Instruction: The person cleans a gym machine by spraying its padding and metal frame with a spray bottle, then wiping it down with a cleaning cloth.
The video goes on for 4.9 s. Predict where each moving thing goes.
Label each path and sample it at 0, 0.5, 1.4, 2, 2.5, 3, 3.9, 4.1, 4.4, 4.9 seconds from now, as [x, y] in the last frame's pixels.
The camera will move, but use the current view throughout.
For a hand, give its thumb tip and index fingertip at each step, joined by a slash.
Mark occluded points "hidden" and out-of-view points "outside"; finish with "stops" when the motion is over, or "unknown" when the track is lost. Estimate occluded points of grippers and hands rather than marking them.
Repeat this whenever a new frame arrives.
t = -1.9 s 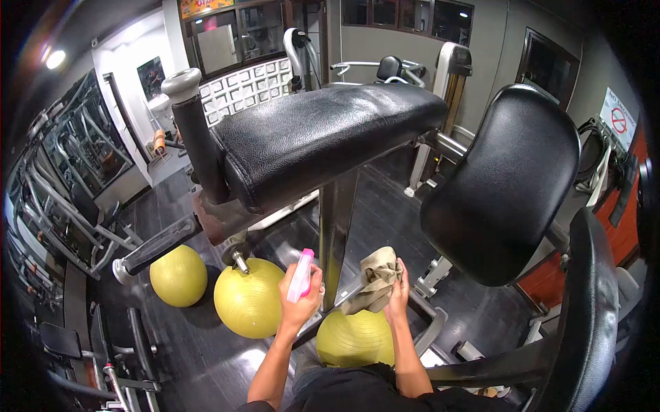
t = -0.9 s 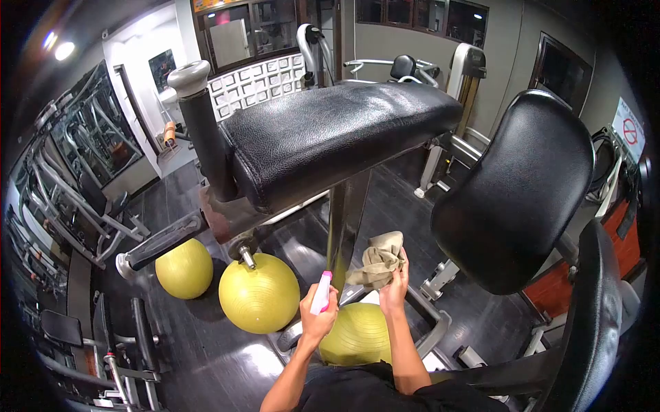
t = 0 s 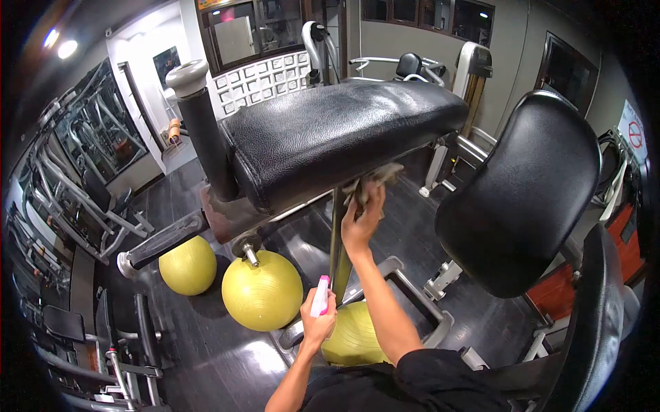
clear spray bottle with pink and white head: [321, 301] [322, 304] [319, 303] [305, 306] [300, 307] [298, 306] [297, 316] [295, 317] [296, 316] [291, 321]
beige cleaning cloth: [371, 183] [365, 197] [374, 196] [366, 214] [341, 212] [335, 233] [335, 274] [334, 257] [345, 203] [343, 272]
left hand: [333, 297]/[330, 294] [334, 297]/[331, 295] [331, 296]/[329, 295] [318, 300]/[315, 296] [312, 299]/[309, 297] [308, 298]/[303, 290] [305, 308]/[301, 301] [303, 308]/[299, 301] [303, 306]/[302, 302] [299, 308]/[296, 306]
right hand: [360, 201]/[373, 182] [351, 215]/[353, 195] [383, 188]/[384, 173] [333, 212]/[323, 198] [342, 229]/[344, 214] [340, 243]/[340, 226] [335, 276]/[339, 265] [344, 257]/[353, 247] [353, 204]/[368, 186] [349, 264]/[358, 262]

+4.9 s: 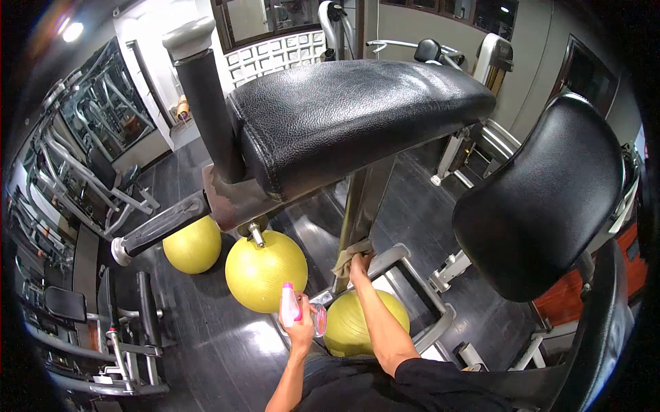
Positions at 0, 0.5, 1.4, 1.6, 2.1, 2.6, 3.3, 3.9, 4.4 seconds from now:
clear spray bottle with pink and white head: [296, 310] [300, 313] [309, 316] [311, 314] [299, 317] [300, 317] [284, 324] [290, 324] [300, 319]
beige cleaning cloth: [351, 259] [382, 206] [399, 173] [374, 233] [362, 241] [350, 195] [334, 240] [338, 241] [360, 216]
left hand: [304, 298]/[302, 294] [308, 301]/[304, 294] [323, 307]/[319, 302] [325, 304]/[320, 300] [311, 306]/[308, 304] [313, 306]/[310, 304] [296, 314]/[291, 310] [304, 314]/[299, 310] [313, 308]/[308, 304]
right hand: [358, 250]/[366, 249] [378, 216]/[395, 204] [408, 156]/[399, 149] [381, 207]/[377, 201] [376, 231]/[385, 224] [343, 194]/[348, 170] [341, 240]/[348, 214] [351, 242]/[350, 219] [366, 214]/[381, 194]

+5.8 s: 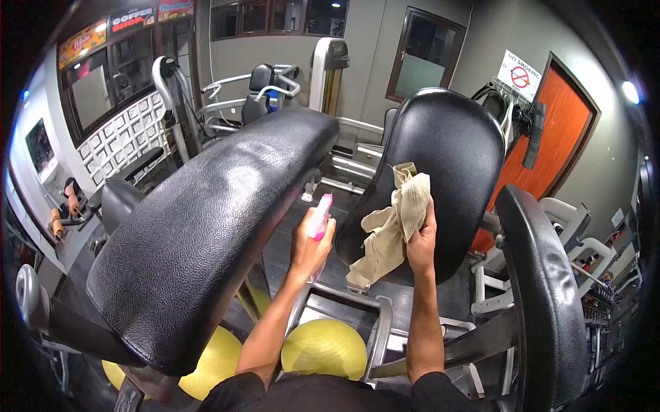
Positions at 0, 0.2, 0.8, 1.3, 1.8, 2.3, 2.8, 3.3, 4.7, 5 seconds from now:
clear spray bottle with pink and white head: [319, 229] [313, 231] [301, 269] [296, 276] [301, 279] [297, 290] [300, 304] [321, 268] [337, 323] [317, 326]
beige cleaning cloth: [395, 224] [379, 211] [339, 185] [360, 181] [351, 184] [352, 184] [331, 167] [434, 283] [430, 299] [365, 253]
left hand: [333, 221]/[328, 216] [331, 226]/[327, 219] [317, 261]/[313, 257] [312, 269]/[309, 264] [317, 274]/[314, 267] [312, 285]/[310, 279] [319, 299]/[315, 293] [344, 256]/[342, 253] [355, 318]/[354, 315] [332, 316]/[331, 314]
right hand: [403, 214]/[417, 186] [389, 208]/[410, 179] [340, 176]/[342, 163] [370, 178]/[366, 164] [359, 175]/[360, 163] [357, 187]/[358, 170] [351, 173]/[350, 157] [430, 290]/[446, 279] [413, 313]/[445, 299] [352, 267]/[358, 251]

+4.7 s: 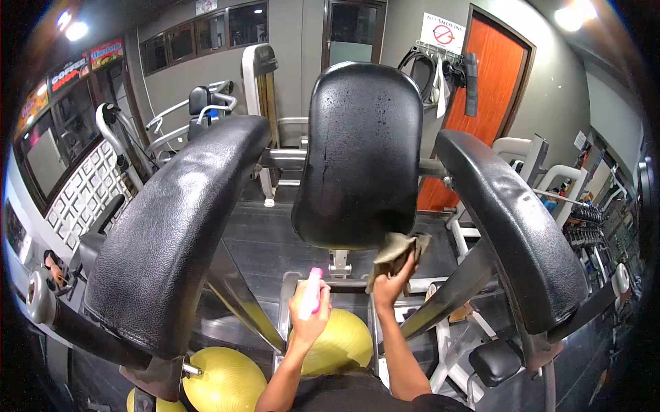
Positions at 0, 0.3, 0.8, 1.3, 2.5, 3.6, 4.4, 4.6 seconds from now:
clear spray bottle with pink and white head: [311, 298] [294, 305] [282, 303] [281, 301] [276, 299] [278, 297] [314, 295] [321, 290]
beige cleaning cloth: [397, 255] [323, 230] [391, 229] [378, 213] [375, 153] [362, 110] [382, 83] [318, 108]
left hand: [327, 289]/[324, 286] [305, 292]/[303, 290] [292, 292]/[288, 289] [291, 292]/[289, 288] [286, 291]/[284, 284] [292, 294]/[289, 288] [333, 298]/[333, 290] [341, 291]/[341, 283]
right hand: [386, 273]/[412, 251] [316, 247]/[316, 230] [378, 232]/[389, 216] [378, 219]/[392, 196] [387, 166]/[394, 138] [385, 116]/[380, 93] [384, 78]/[381, 64] [315, 94]/[309, 85]

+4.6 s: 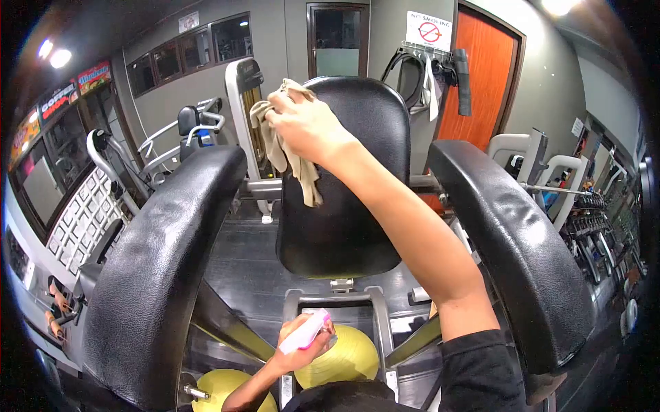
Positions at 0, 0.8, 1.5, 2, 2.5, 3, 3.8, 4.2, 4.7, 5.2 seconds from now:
clear spray bottle with pink and white head: [307, 333] [317, 332] [319, 338] [294, 342] [281, 347] [271, 361] [271, 380] [284, 370] [293, 367] [278, 370]
beige cleaning cloth: [289, 137] [401, 196] [411, 214] [372, 82] [292, 117] [292, 217] [336, 278] [429, 257] [375, 285] [396, 273]
left hand: [329, 333]/[328, 325] [330, 331]/[328, 324] [332, 336]/[330, 329] [306, 338]/[303, 330] [291, 343]/[288, 335] [283, 355]/[277, 348] [281, 373]/[274, 367] [293, 362]/[289, 355] [302, 360]/[299, 354] [283, 361]/[278, 356]
right hand: [283, 121]/[275, 112] [423, 197]/[418, 186] [414, 216]/[414, 194] [378, 76]/[363, 62] [267, 123]/[262, 121] [276, 236]/[275, 231] [336, 280]/[331, 275] [407, 257]/[414, 251] [387, 275]/[376, 275] [403, 269]/[403, 257]

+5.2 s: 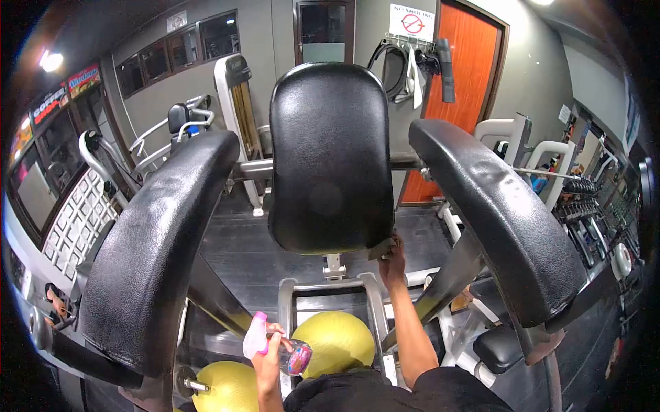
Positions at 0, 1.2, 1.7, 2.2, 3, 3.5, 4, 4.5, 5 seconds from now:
clear spray bottle with pink and white head: [272, 343] [277, 332] [297, 319] [375, 229] [373, 218] [355, 217] [351, 215] stops
beige cleaning cloth: [384, 248] [369, 242] [394, 230] [421, 208] [411, 180] [394, 152] [401, 198] [402, 161] [398, 187]
left hand: [277, 334]/[273, 328] [285, 324]/[282, 316] [309, 315]/[306, 302] [395, 221]/[390, 216] [386, 210]/[382, 207] [366, 210]/[360, 189] [363, 207]/[359, 190] [362, 211]/[361, 204] [363, 210]/[362, 208]
right hand: [391, 244]/[390, 233] [355, 253]/[358, 244] [395, 232]/[413, 218] [432, 211]/[442, 197] [406, 187]/[419, 171] [383, 147]/[387, 144] [405, 201]/[408, 191] [403, 167]/[408, 152] [401, 193]/[398, 182]

